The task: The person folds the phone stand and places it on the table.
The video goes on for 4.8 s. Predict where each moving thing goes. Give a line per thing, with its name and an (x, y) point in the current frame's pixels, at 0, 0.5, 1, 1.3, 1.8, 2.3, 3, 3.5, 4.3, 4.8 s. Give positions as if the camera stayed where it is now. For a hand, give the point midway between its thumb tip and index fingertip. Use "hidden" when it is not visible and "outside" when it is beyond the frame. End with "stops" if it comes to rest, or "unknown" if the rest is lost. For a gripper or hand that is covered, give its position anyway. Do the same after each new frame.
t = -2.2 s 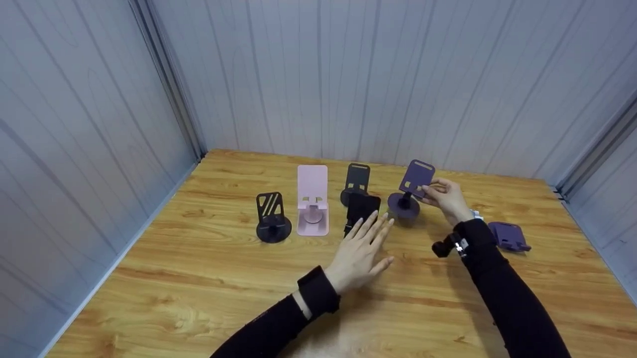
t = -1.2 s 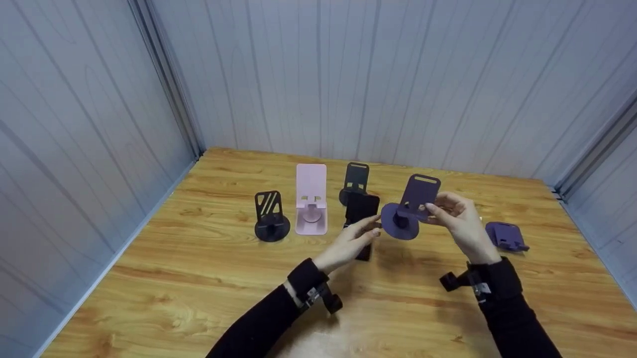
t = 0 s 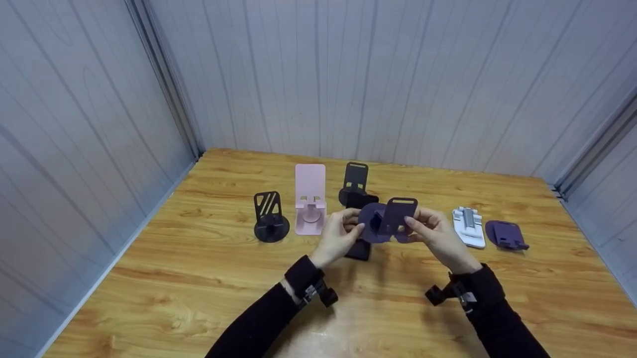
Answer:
purple round-base phone stand: (388, 220) (385, 223) (387, 229) (386, 232) (384, 228) (385, 221) (391, 233) (391, 237) stops
left hand: (363, 218) (360, 210) (362, 211) (364, 213) (360, 210) (363, 212) (370, 220) (372, 224) (378, 230) (376, 229)
right hand: (400, 221) (396, 229) (390, 234) (389, 237) (388, 231) (396, 215) (390, 228) (389, 232) stops

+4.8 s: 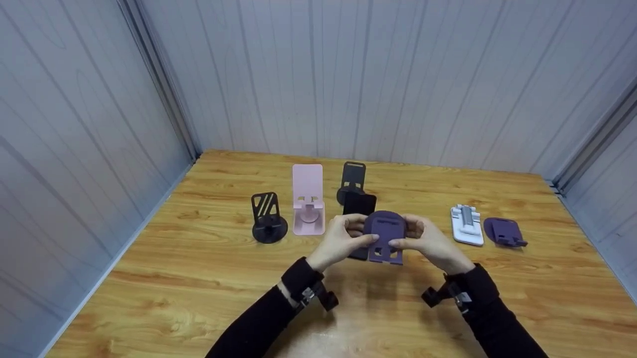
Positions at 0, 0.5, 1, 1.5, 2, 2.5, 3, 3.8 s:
purple round-base phone stand: (385, 236) (384, 237) (391, 240) (454, 250) (500, 264) (508, 266) stops
left hand: (374, 229) (374, 231) (379, 230) (367, 227) (346, 225) (346, 229) (345, 229) (341, 226)
right hand: (384, 231) (384, 231) (390, 234) (452, 240) (504, 253) unknown

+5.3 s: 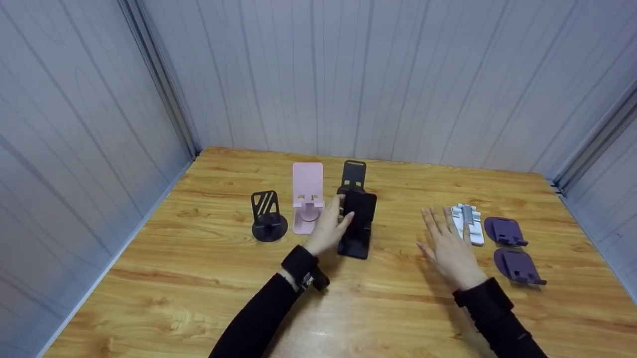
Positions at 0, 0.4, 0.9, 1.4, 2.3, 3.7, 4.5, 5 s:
black rectangular phone stand: (357, 225) (355, 226) (376, 229) (384, 233) (383, 234) (383, 237) (395, 231) (396, 228)
left hand: (347, 203) (344, 207) (361, 210) (368, 214) (367, 215) (372, 213) (387, 230) (377, 220)

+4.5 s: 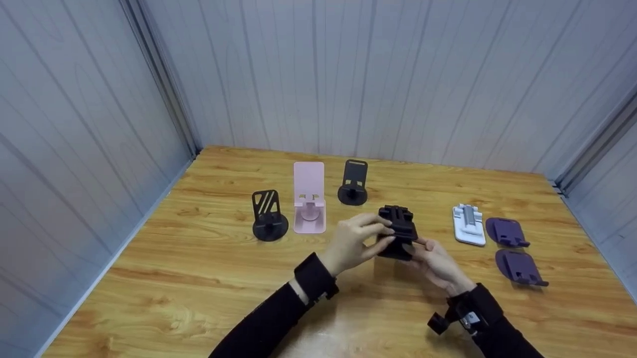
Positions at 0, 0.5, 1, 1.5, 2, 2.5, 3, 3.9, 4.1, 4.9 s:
black rectangular phone stand: (397, 232) (401, 229) (400, 228) (399, 226) (398, 226) (408, 227) (449, 247) (478, 268) stops
left hand: (389, 230) (379, 220) (379, 224) (378, 226) (378, 230) (380, 223) (368, 225) (361, 224) (360, 224) unknown
right hand: (397, 239) (400, 235) (406, 230) (404, 231) (406, 234) (420, 235) (463, 252) (494, 271) (495, 268) (478, 267)

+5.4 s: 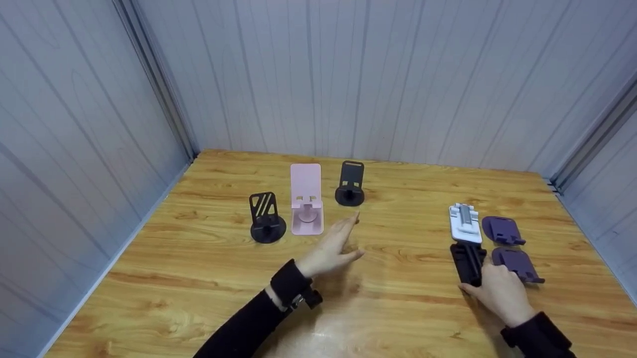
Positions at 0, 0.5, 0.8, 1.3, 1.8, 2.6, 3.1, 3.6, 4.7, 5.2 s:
dark gray round-base phone stand: (350, 184) (350, 184) (350, 184) (350, 184) (350, 184) (350, 184) (354, 179) (356, 183) (361, 194) (371, 188)
left hand: (357, 229) (356, 228) (356, 228) (358, 222) (364, 211) (362, 182) (350, 175) (345, 177) (351, 183) (360, 176)
right hand: (471, 270) (469, 285) (468, 285) (444, 238) (415, 215) (411, 208) unknown

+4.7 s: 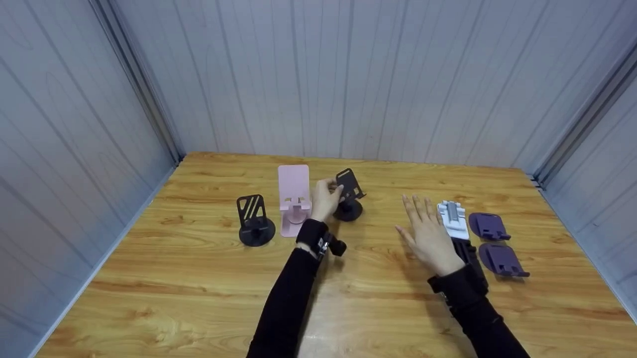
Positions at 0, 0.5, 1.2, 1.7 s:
dark gray round-base phone stand: (348, 195) (358, 189) (375, 203) (378, 218)
left hand: (339, 184) (348, 177) (367, 187) (370, 204)

